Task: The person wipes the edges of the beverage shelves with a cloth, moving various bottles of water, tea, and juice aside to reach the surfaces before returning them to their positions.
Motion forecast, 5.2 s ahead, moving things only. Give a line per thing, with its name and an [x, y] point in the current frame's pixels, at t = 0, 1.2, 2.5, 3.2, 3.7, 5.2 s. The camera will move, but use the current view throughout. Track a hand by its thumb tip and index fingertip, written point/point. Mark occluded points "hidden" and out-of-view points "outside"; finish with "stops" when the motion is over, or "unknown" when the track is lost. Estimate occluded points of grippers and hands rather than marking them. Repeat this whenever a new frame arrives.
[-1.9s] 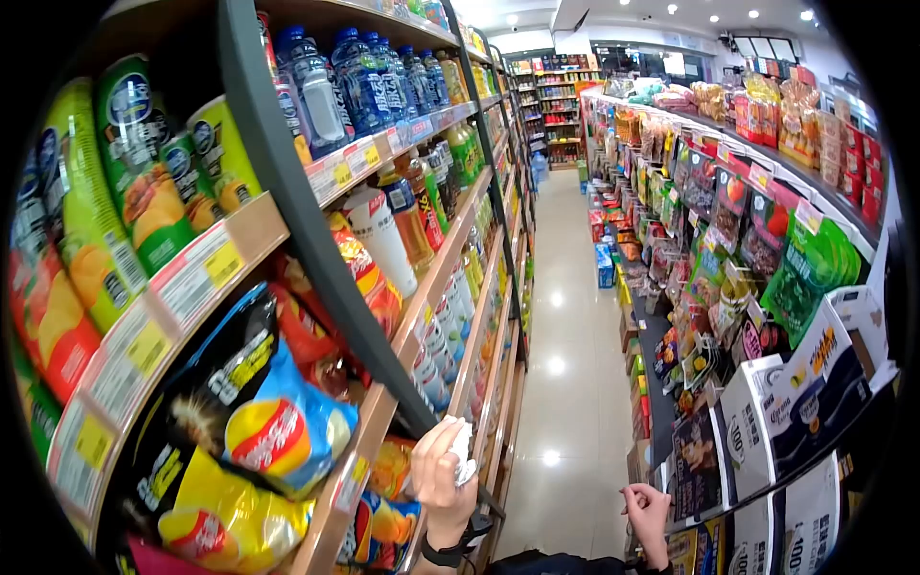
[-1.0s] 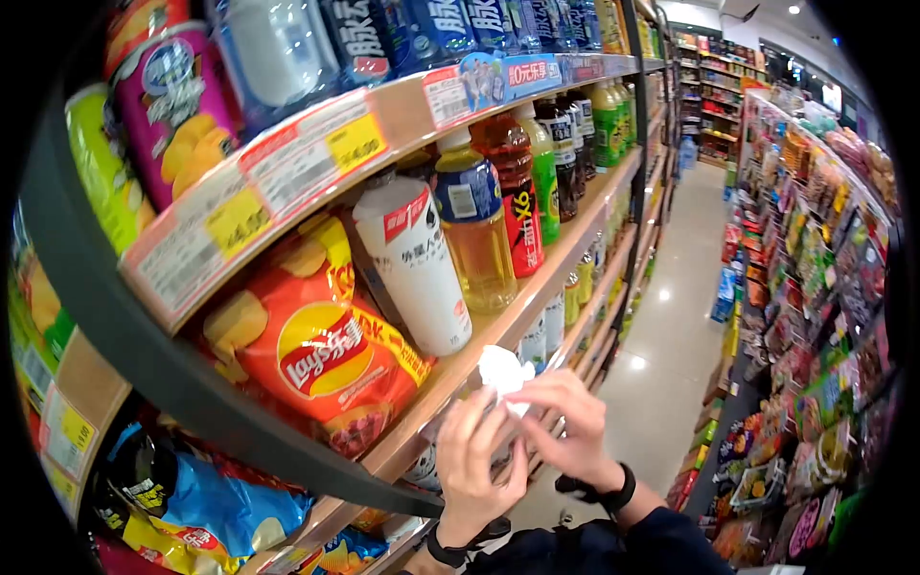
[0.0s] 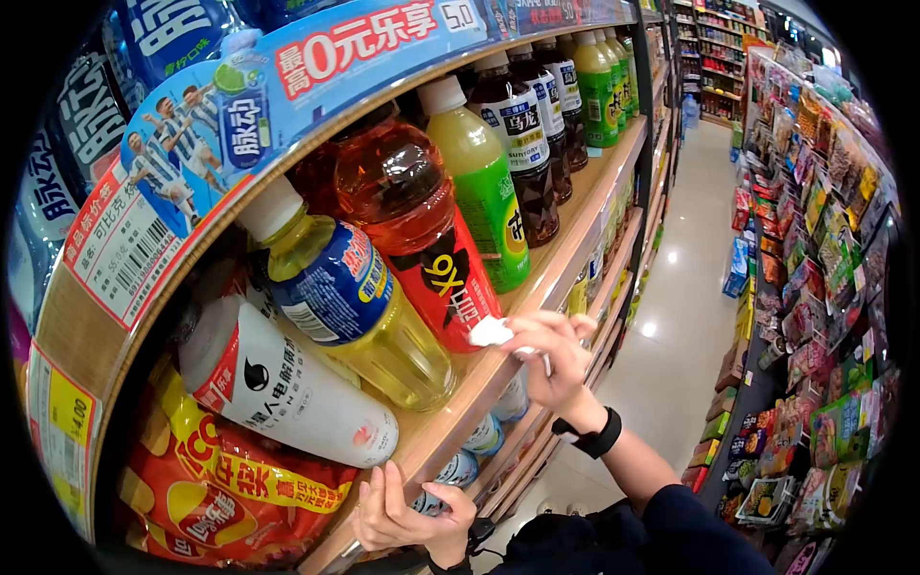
crumpled white cloth: [492, 332] [523, 299] [451, 390] [505, 323] [567, 239] [584, 205]
left hand: [423, 485]/[384, 464] [409, 469]/[379, 466] [428, 474]/[385, 461] [439, 472]/[393, 462] [435, 475]/[391, 474] [437, 481]/[387, 473]
right hand: [514, 348]/[506, 346] [553, 296]/[549, 289] [484, 396]/[477, 394] [538, 331]/[525, 319] [597, 244]/[587, 241] [610, 213]/[604, 216]

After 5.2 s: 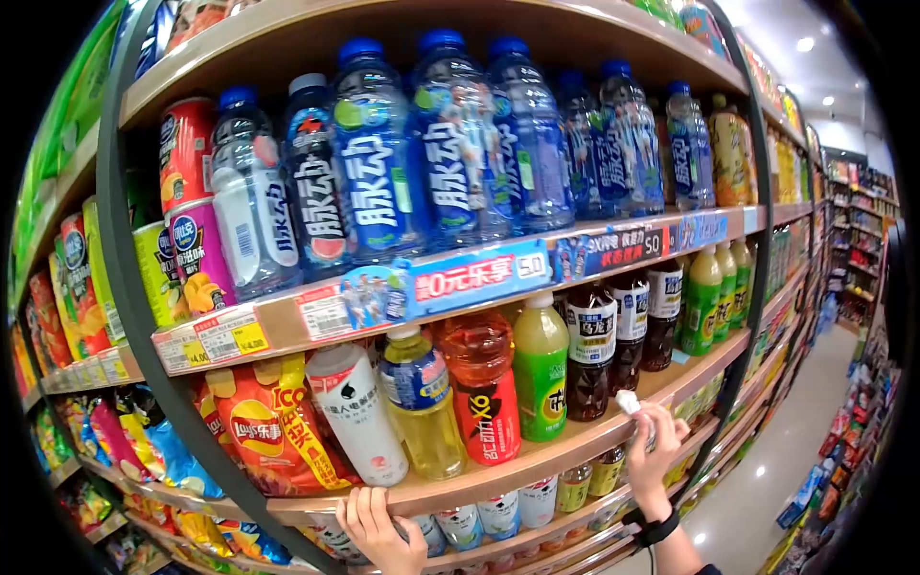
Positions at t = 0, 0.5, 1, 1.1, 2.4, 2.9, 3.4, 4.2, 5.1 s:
crumpled white cloth: [628, 402] [454, 476] [370, 491] [369, 490] hidden [552, 436] [511, 457] [516, 448] [599, 415]
right hand: [645, 416]/[641, 417] [469, 492]/[468, 489] [378, 518]/[378, 506] [380, 519]/[380, 506] unknown

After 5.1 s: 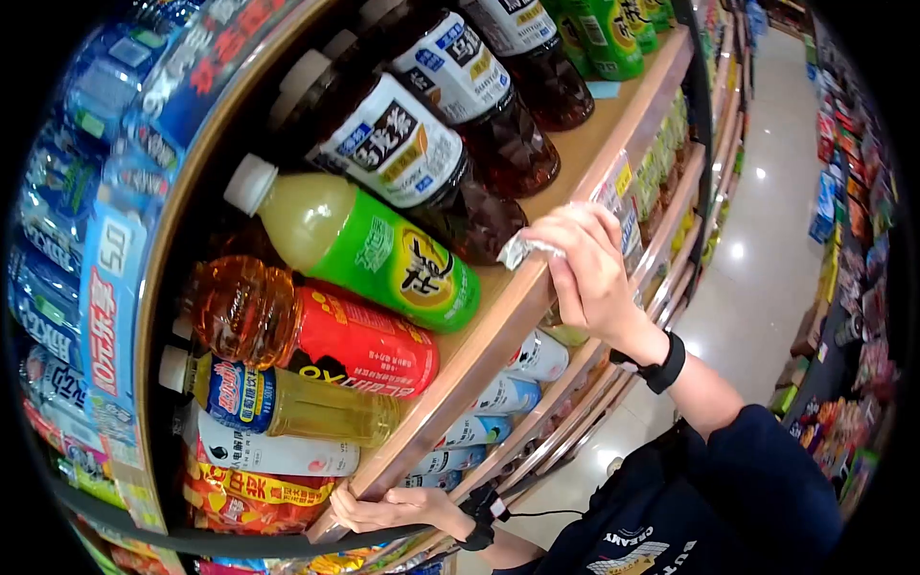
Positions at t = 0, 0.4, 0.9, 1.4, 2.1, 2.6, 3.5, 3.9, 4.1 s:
crumpled white cloth: [517, 250] [477, 304] [434, 385] [437, 360] [535, 231] [537, 228] [431, 374] [432, 363] [434, 356]
left hand: [381, 491]/[338, 484] [389, 495]/[343, 478] [391, 490]/[345, 476] [381, 482]/[340, 483] [368, 470]/[339, 481] [386, 480]/[342, 481] [390, 488]/[345, 477] [380, 481]/[340, 483] [371, 464]/[338, 485]
right hand: [554, 254]/[534, 232] [499, 326]/[484, 305] [442, 396]/[428, 381] [458, 394]/[436, 382] [573, 231]/[559, 222] [573, 226]/[558, 215] [454, 392]/[434, 384] [456, 392]/[437, 381] [465, 383]/[444, 377]

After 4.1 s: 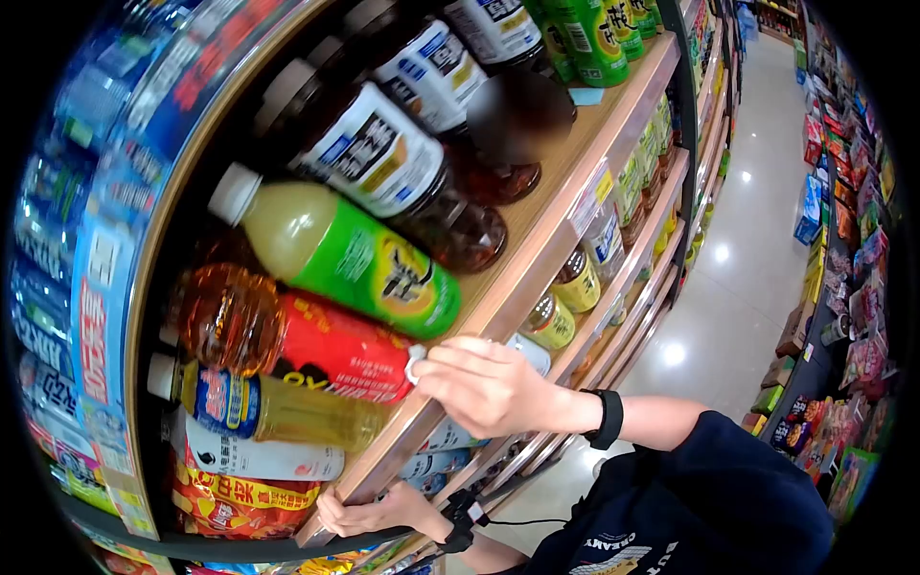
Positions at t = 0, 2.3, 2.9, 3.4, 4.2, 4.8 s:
crumpled white cloth: [415, 362] [622, 79] [627, 85] [607, 103] [594, 127] [652, 43]
left hand: [357, 468]/[324, 489] [627, 157]/[604, 123] [613, 180]/[589, 141] [617, 177]/[588, 142] [602, 168]/[594, 149] [623, 147]/[590, 129]
right hand: [446, 389]/[426, 383] [647, 85]/[638, 70] [654, 84]/[642, 84] [639, 111]/[627, 109] [630, 129]/[616, 125] [675, 44]/[666, 45]

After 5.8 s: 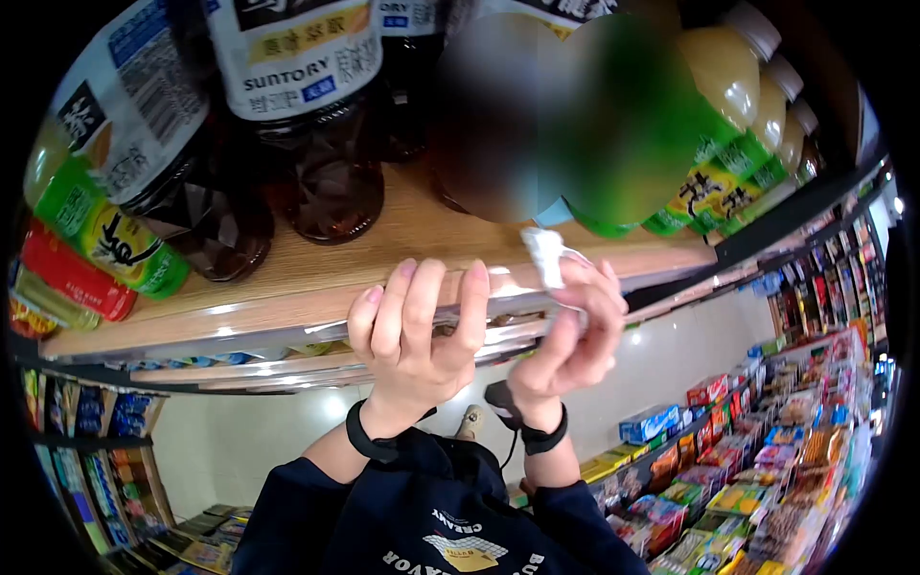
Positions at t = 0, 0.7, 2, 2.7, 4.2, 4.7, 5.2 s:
crumpled white cloth: [545, 257] [621, 253] [748, 239] [770, 239] [793, 240] stops
left hand: [476, 307]/[476, 272] [473, 312]/[460, 270] [742, 294]/[758, 261] [765, 277]/[765, 247] [774, 257]/[784, 243] [780, 254]/[787, 241] [784, 255]/[790, 244]
right hand: [563, 307]/[561, 285] [636, 295]/[635, 277] [746, 259]/[754, 251] [772, 253]/[775, 247] [793, 249]/[796, 246] [799, 248]/[799, 245] [804, 249]/[803, 245]

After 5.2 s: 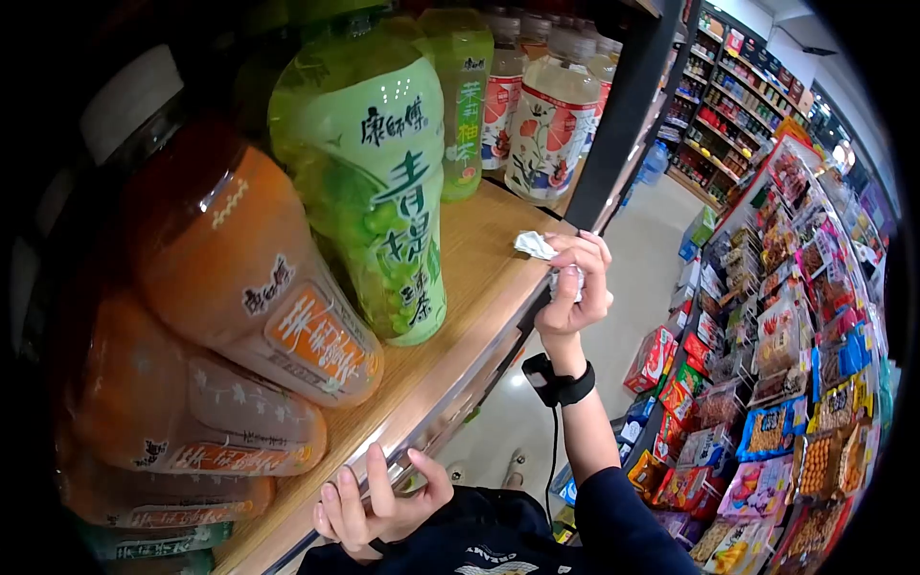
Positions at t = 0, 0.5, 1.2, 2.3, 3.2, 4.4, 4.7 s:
crumpled white cloth: [536, 247] [539, 248] [602, 168] [632, 129] [644, 117] [656, 106] [646, 108]
left hand: [407, 454]/[372, 446] [476, 374]/[460, 347] [627, 290]/[637, 270] [649, 204]/[650, 200] [670, 213]/[671, 210] [672, 176]/[671, 175] [678, 172]/[678, 171]
right hand: [568, 265]/[557, 256] [577, 265]/[573, 258] [610, 186]/[614, 168] [642, 138]/[638, 127] [648, 123]/[647, 114] [662, 115]/[662, 102] [654, 117]/[651, 107]

